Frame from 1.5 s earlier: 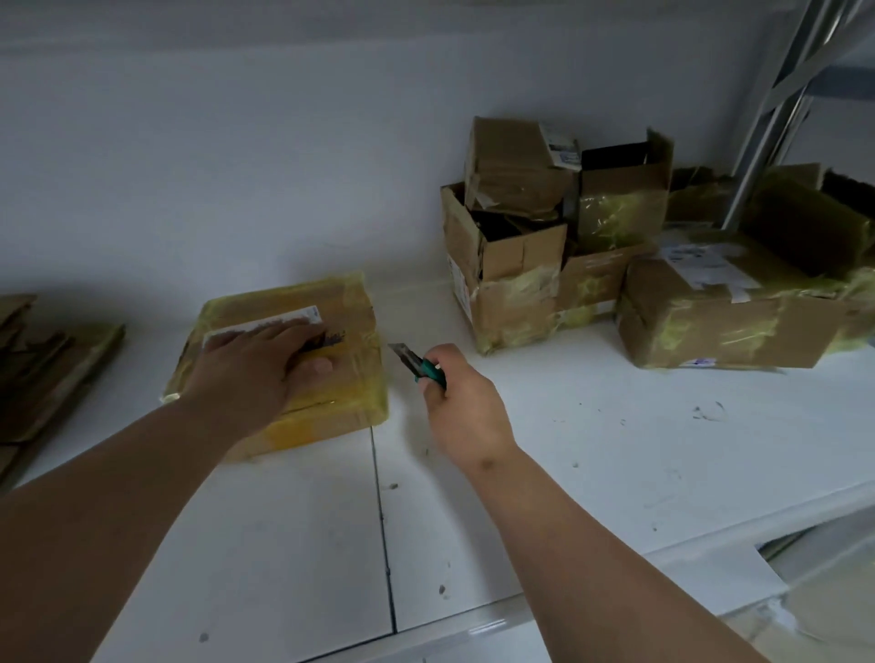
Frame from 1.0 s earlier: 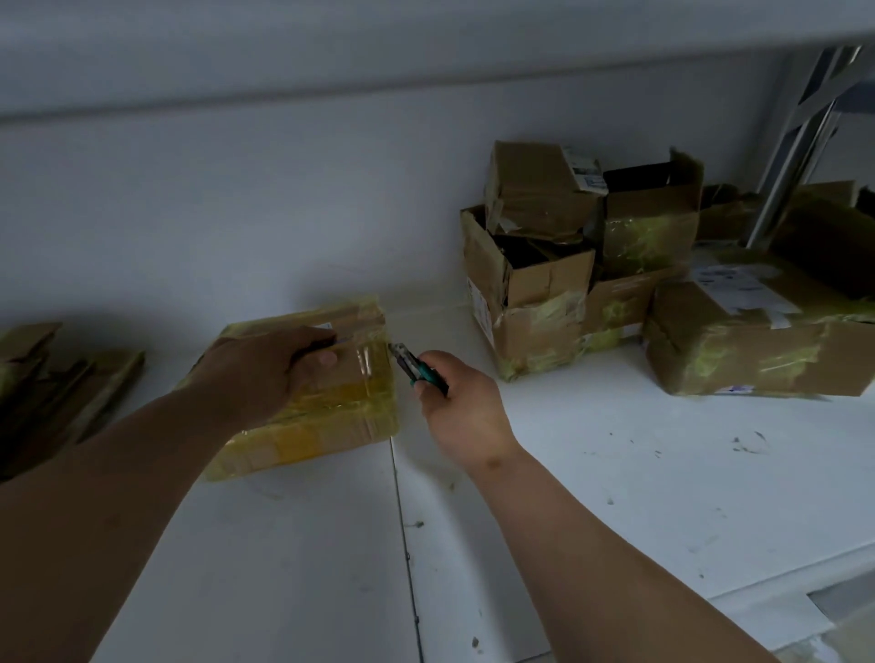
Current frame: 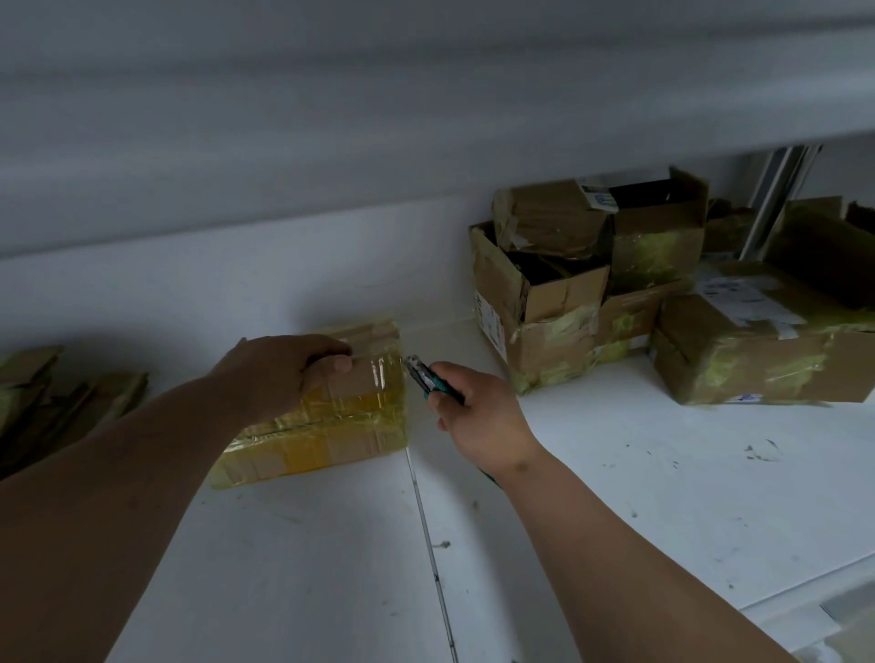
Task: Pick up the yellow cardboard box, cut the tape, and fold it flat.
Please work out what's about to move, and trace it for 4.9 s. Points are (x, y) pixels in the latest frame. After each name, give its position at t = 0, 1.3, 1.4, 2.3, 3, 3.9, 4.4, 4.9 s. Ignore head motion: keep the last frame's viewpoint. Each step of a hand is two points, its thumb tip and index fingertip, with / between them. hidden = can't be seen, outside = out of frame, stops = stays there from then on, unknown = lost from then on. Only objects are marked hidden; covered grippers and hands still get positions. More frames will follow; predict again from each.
yellow taped cardboard box: (314, 403) (302, 409) (291, 406) (257, 386) stops
green utility knife: (448, 396) (444, 406) (437, 404) (401, 429) (405, 407) (389, 379) (394, 419) (420, 462)
left hand: (346, 353)/(356, 345) (356, 310)/(336, 340) (346, 304)/(327, 329) (319, 455)/(303, 292) (318, 443)/(303, 296) stops
right hand: (434, 390)/(417, 374) (438, 380)/(423, 365) (427, 378)/(412, 362) (388, 379)/(371, 357) (393, 363)/(374, 336) (387, 381)/(362, 376) (399, 418)/(385, 424) (409, 463)/(387, 457)

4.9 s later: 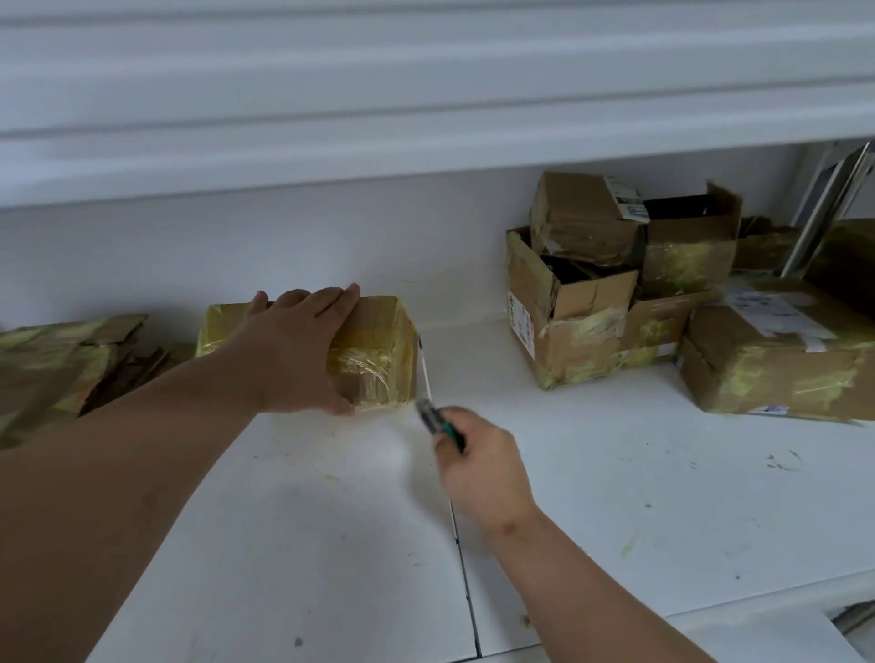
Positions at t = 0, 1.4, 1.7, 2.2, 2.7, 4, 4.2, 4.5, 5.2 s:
yellow taped cardboard box: (317, 353) (381, 410) (383, 408) (386, 403) (385, 396) (358, 411) (359, 414) (357, 417) (354, 422)
green utility knife: (450, 433) (476, 479) (466, 476) (439, 489) (447, 500) (440, 552) (438, 555) (444, 559) (469, 541)
left hand: (364, 408)/(356, 277) (418, 403)/(383, 357) (427, 402)/(387, 359) (436, 393)/(391, 356) (392, 438)/(377, 369) (382, 438)/(374, 388) (375, 441)/(374, 386) (389, 439)/(384, 386) (400, 441)/(380, 389)
right hand: (440, 433)/(421, 426) (480, 441)/(473, 433) (474, 445)/(468, 435) (446, 453)/(439, 433) (436, 460)/(432, 446) (419, 504)/(412, 486) (417, 504)/(412, 486) (424, 510)/(419, 489) (452, 502)/(433, 484)

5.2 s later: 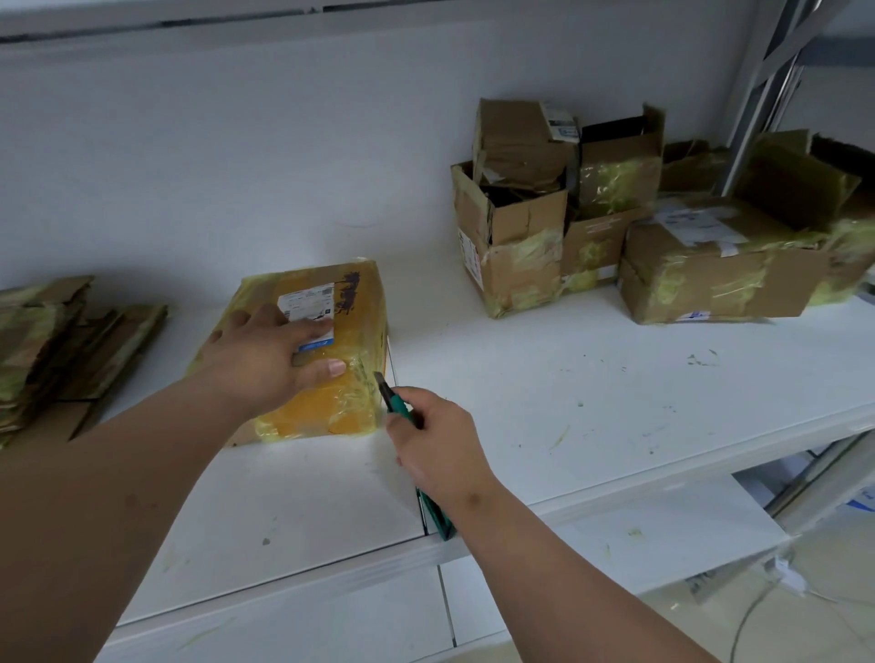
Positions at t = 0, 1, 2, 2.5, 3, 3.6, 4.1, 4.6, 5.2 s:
yellow taped cardboard box: (301, 350) (310, 341) (303, 336) (299, 335) (299, 333) (304, 339) (277, 334) stops
green utility knife: (414, 444) (397, 356) (412, 399) (387, 363) (373, 346) (392, 374) (429, 388) (411, 380) (386, 368)
left hand: (343, 361)/(327, 322) (361, 332)/(355, 298) (404, 340)/(353, 302) (365, 302)/(340, 267) (359, 292)/(341, 260) (366, 304)/(348, 269) (309, 336)/(322, 301) (219, 377)/(253, 319) (260, 380)/(255, 310)
right hand: (396, 411)/(380, 399) (404, 384)/(388, 386) (431, 417)/(421, 424) (404, 390)/(393, 391) (399, 380)/(388, 370) (419, 413)/(413, 421) (441, 367)/(447, 354) (387, 363)/(391, 332) (363, 357)/(368, 341)

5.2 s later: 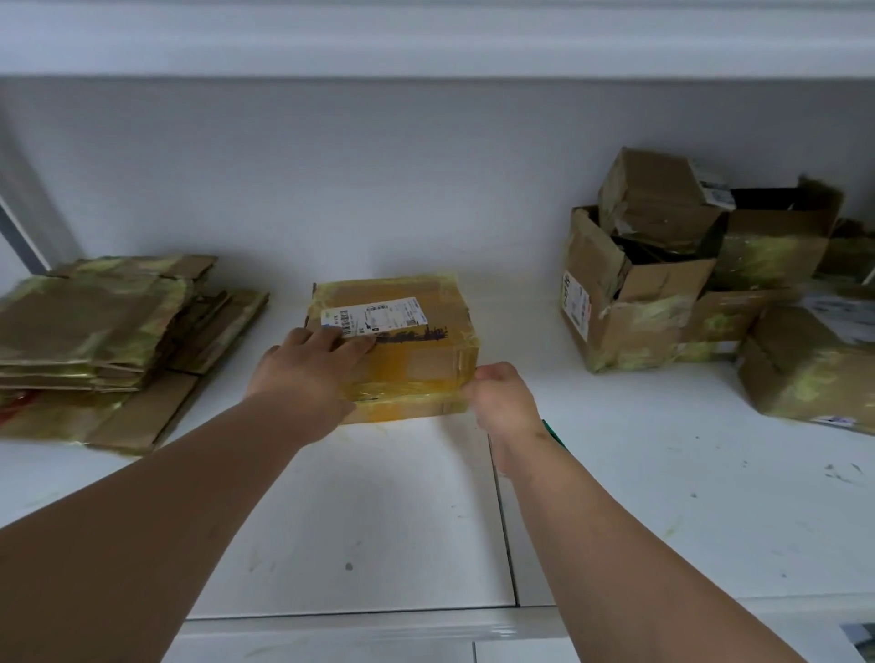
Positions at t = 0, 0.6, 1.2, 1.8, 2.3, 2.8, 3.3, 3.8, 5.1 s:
yellow taped cardboard box: (391, 347) (397, 349) (397, 346) (405, 350) (403, 343) (407, 337) (408, 349) (422, 353) (418, 367)
left hand: (364, 395)/(372, 323) (356, 344)/(345, 344) (349, 317)/(324, 315) (356, 307)/(300, 296) (349, 282)/(323, 292) (346, 276)/(317, 302) (352, 282)/(326, 308) (373, 280)/(342, 293) (291, 388)/(357, 354)
right hand: (467, 392)/(472, 375) (476, 371)/(489, 357) (438, 370)/(485, 335) (485, 382)/(492, 345) (453, 363)/(502, 332) (478, 338)/(481, 358) (499, 394)/(482, 385) (454, 354)/(502, 350) (519, 377)/(499, 368)

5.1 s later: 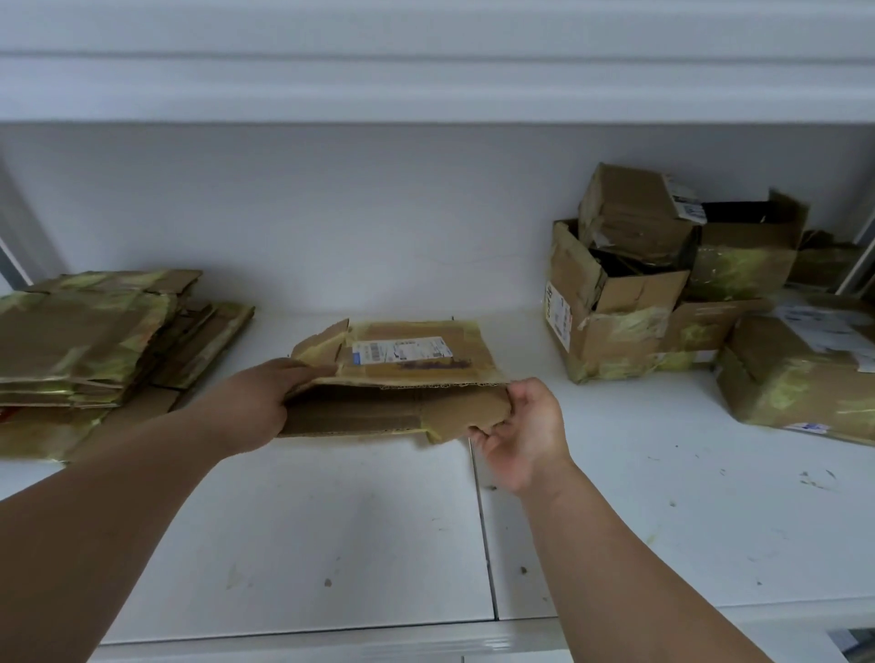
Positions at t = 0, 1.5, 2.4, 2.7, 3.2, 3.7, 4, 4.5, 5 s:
yellow taped cardboard box: (399, 380) (369, 403) (336, 446) (343, 450) (353, 463) (341, 466) (324, 399) (148, 333) outside
left hand: (271, 402)/(339, 368) (372, 418)/(335, 372) (351, 456)/(307, 405) (354, 466)/(310, 407) (338, 478)/(313, 414) (297, 471)/(266, 418) (267, 444)/(191, 433) (94, 400)/(55, 366) outside
right hand: (498, 389)/(479, 380) (393, 422)/(413, 380) (371, 463)/(398, 409) (406, 443)/(418, 401) (462, 417)/(489, 399) (443, 429)/(439, 415) (424, 416)/(426, 399) (297, 404)/(293, 392) (102, 343)/(114, 330)

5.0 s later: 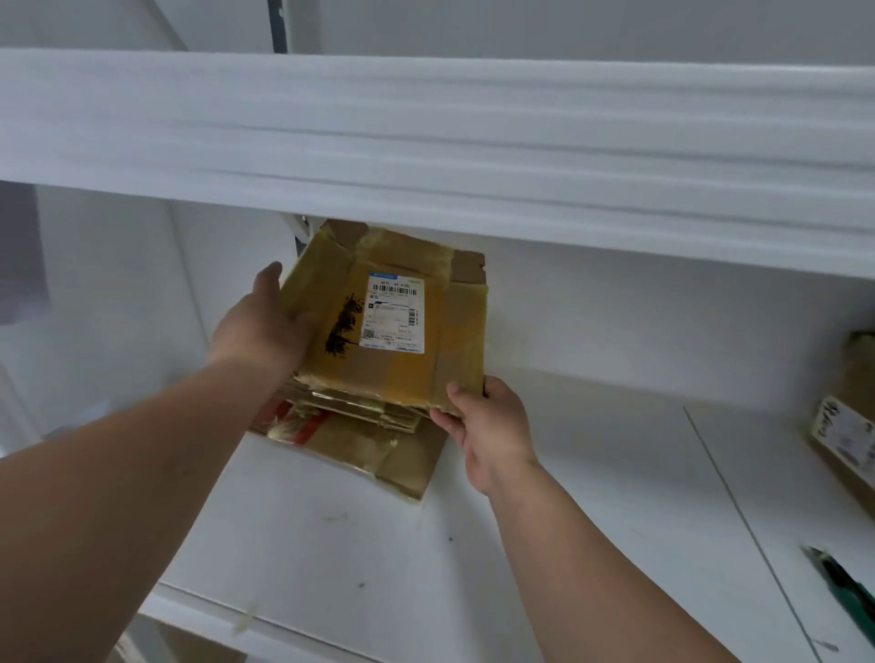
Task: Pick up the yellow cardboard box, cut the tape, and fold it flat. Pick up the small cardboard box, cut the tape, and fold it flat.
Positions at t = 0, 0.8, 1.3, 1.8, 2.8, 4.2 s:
yellow taped cardboard box: (388, 317) (373, 360) (365, 354) (367, 336) stops
left hand: (308, 313)/(275, 261) (340, 417)/(340, 364) (389, 411)/(358, 355) (579, 445)/(569, 385) outside outside
right hand: (451, 382)/(452, 370) (376, 425)/(392, 383) (388, 424)/(412, 375) (618, 487)/(619, 446) outside outside

